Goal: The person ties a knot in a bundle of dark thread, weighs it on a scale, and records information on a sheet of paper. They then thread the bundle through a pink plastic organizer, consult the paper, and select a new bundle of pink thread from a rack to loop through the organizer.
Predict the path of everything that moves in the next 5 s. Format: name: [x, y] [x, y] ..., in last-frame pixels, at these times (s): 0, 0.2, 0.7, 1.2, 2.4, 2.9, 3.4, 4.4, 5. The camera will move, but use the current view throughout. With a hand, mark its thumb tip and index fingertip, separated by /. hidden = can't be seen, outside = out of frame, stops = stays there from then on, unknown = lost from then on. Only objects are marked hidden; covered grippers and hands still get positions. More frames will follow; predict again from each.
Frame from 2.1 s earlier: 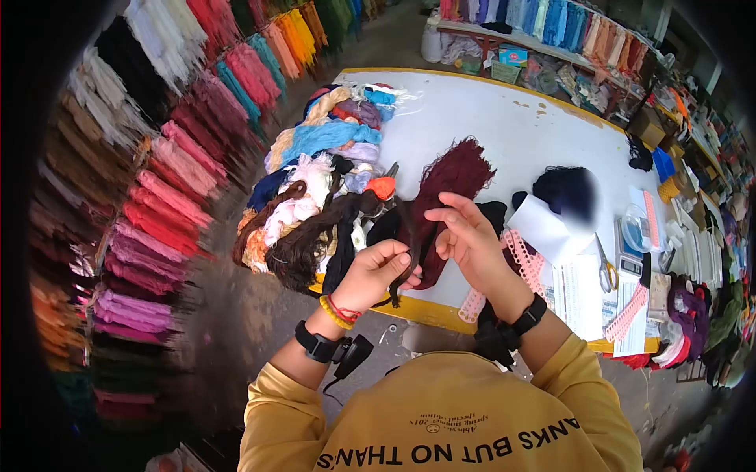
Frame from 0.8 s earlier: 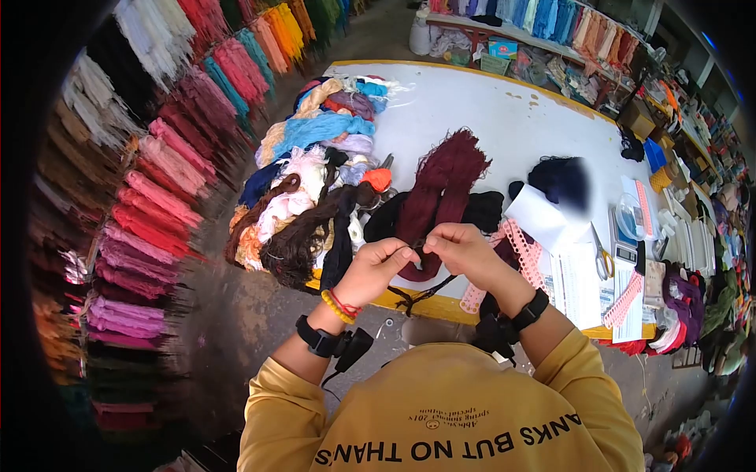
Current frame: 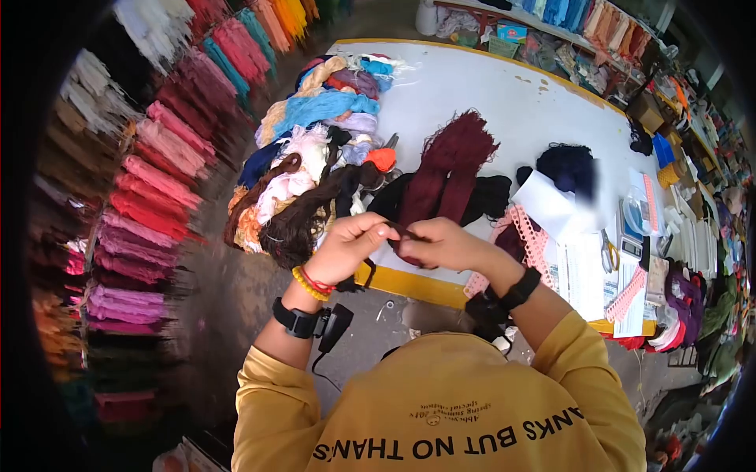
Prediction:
thick dark brown thread bundle: [307, 212] [307, 212] [328, 179] [322, 183] [681, 281] [712, 337] [666, 433] [680, 370] [734, 241]
thin dark brown thread bundle: [398, 230] [404, 236] [462, 220] [467, 209] [607, 318] [678, 332] [669, 337] [618, 373] [541, 320]
left hand: [386, 227]/[395, 236] [368, 244]/[370, 253] [320, 176]/[319, 173] [302, 151]/[298, 158] [658, 279]/[646, 270] [681, 357]/[668, 364] [671, 414]/[682, 383] [644, 343]/[639, 350] [510, 313]/[521, 302]
right hand: [408, 251]/[408, 247] [446, 228]/[452, 244] [514, 207]/[505, 216] [507, 211]/[501, 217] [649, 271]/[637, 265] [718, 283]/[713, 287] [700, 300]/[695, 287] [670, 355]/[663, 354] unknown

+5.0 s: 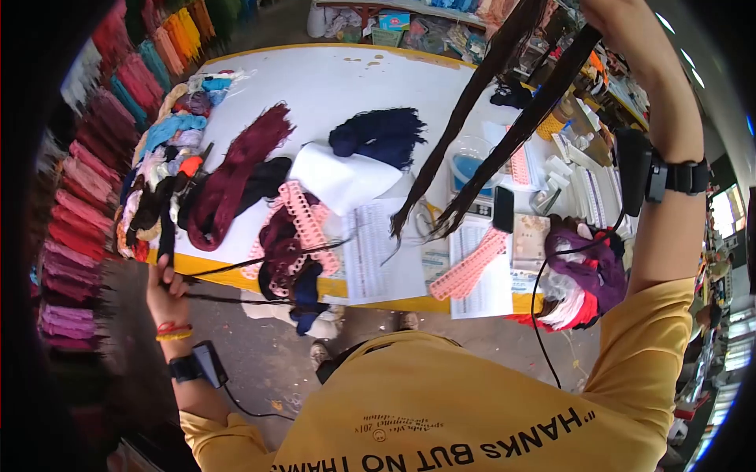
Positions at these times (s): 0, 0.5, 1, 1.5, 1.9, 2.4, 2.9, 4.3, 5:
thick dark brown thread bundle: [532, 100] [559, 65] [547, 72] [504, 116] [472, 159] [473, 163] [473, 163] [454, 189] [504, 168]
thin dark brown thread bundle: [219, 281] [240, 288] [283, 267] [314, 265] [337, 270] [348, 260] [353, 249] [398, 223] [224, 374]
left hand: [152, 263]/[164, 256] [177, 265]/[190, 257] [235, 240]/[252, 238] [287, 245]/[301, 246] [328, 253]/[337, 255] [339, 240]/[348, 245] [357, 234]/[364, 239] [415, 212]/[423, 218] [141, 411]/[140, 404]

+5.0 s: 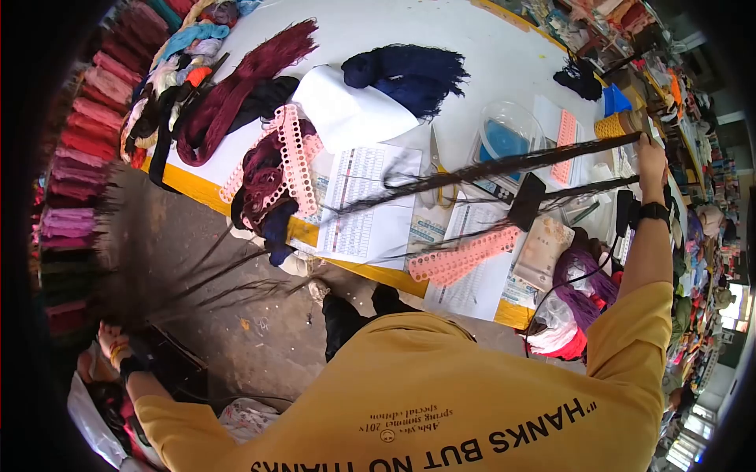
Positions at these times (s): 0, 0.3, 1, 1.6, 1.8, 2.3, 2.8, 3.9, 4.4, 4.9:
thick dark brown thread bundle: [543, 157] [558, 181] [613, 68] [590, 80] [516, 120] [504, 134] [509, 136] [466, 163] [458, 167] [456, 169]
thin dark brown thread bundle: [183, 295] [160, 344] [230, 280] [251, 271] [265, 266] [298, 253] [352, 218] [368, 215] [361, 213] [368, 219]
left hand: [102, 324]/[102, 317] [99, 340]/[101, 336] [197, 274]/[208, 266] [214, 261]/[236, 251] [241, 254]/[262, 257] [287, 234]/[307, 242] [359, 203]/[376, 202] [402, 206]/[409, 217] [396, 208]/[399, 211] [406, 216]/[407, 222]

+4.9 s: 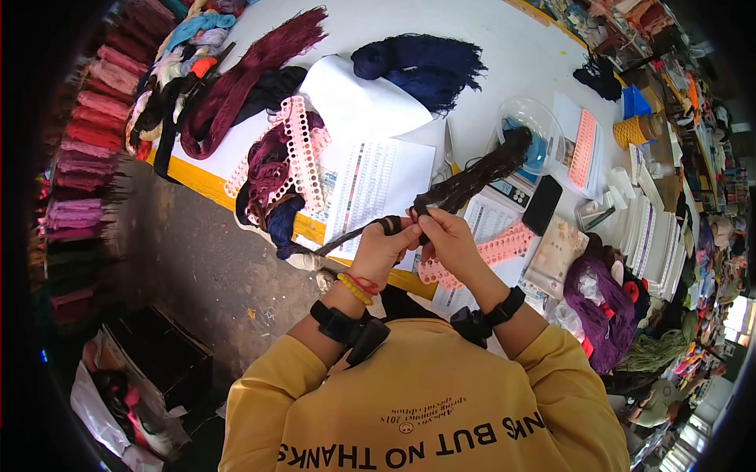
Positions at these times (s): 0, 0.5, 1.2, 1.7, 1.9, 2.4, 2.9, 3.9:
thick dark brown thread bundle: [472, 179] [472, 182] [471, 181] [498, 171] [544, 202] [621, 204] [587, 178] [525, 140]
thin dark brown thread bundle: [376, 225] [375, 226] [367, 221] [252, 255] [200, 273] [215, 290] [233, 281] [290, 256]
left hand: [416, 224]/[417, 229] [411, 228]/[412, 234] [395, 213]/[402, 217] [194, 235]/[204, 237] [137, 277]/[142, 274] [173, 268]/[180, 267] unknown
right hand: [421, 218]/[410, 227] [420, 220]/[416, 225] [425, 212]/[418, 214] [608, 171]/[607, 184] [645, 188]/[641, 199] [716, 177]/[709, 179] unknown

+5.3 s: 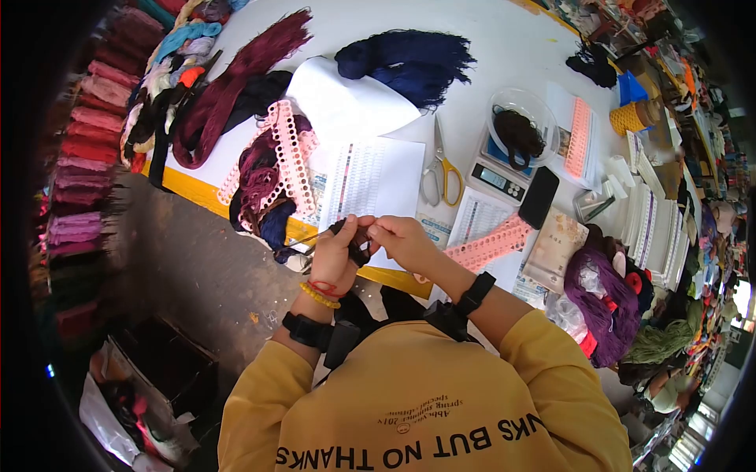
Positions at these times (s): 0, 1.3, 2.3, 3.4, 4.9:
thick dark brown thread bundle: [517, 135] [517, 135] [517, 135] [477, 162] hidden
thin dark brown thread bundle: [352, 240] [323, 246] [289, 253] [248, 267] [217, 245]
left hand: [351, 217]/[369, 221] [335, 235]/[345, 234] [286, 232]/[293, 236] [281, 273]/[286, 256] [213, 228]/[220, 225]
right hand: [372, 230]/[366, 233] [348, 241]/[348, 250] [345, 237]/[343, 242] [435, 208]/[436, 197] [494, 224]/[488, 224]

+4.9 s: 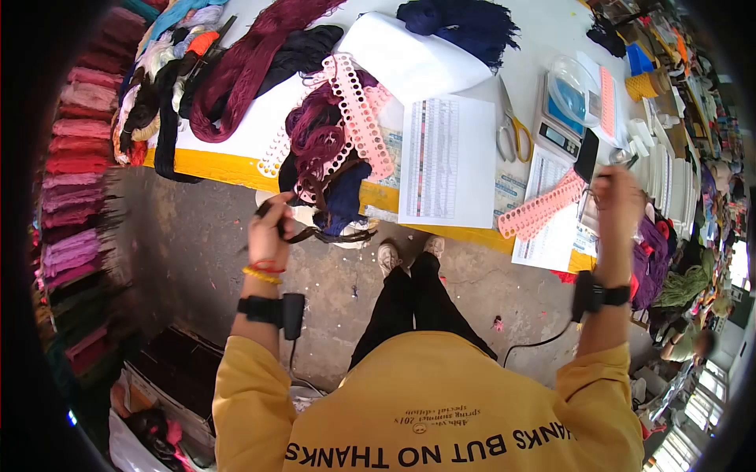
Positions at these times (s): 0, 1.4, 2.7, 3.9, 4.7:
thick dark brown thread bundle: hidden [534, 185] [531, 187] [502, 200] [501, 205]
thin dark brown thread bundle: [287, 222] [328, 194] [339, 195] [360, 221] [362, 231]
pink plastic organizer with dark threads: [359, 114] [359, 114] [359, 114] [385, 151] [377, 165]
left hand: [279, 200]/[287, 195] [375, 174]/[375, 183] [379, 179]/[375, 182] [395, 217]/[392, 217] [387, 232]/[386, 233]
right hand: [617, 172]/[610, 172] [467, 186]/[468, 189] [466, 186]/[467, 188] [408, 217]/[412, 221] [416, 248]/[419, 247]

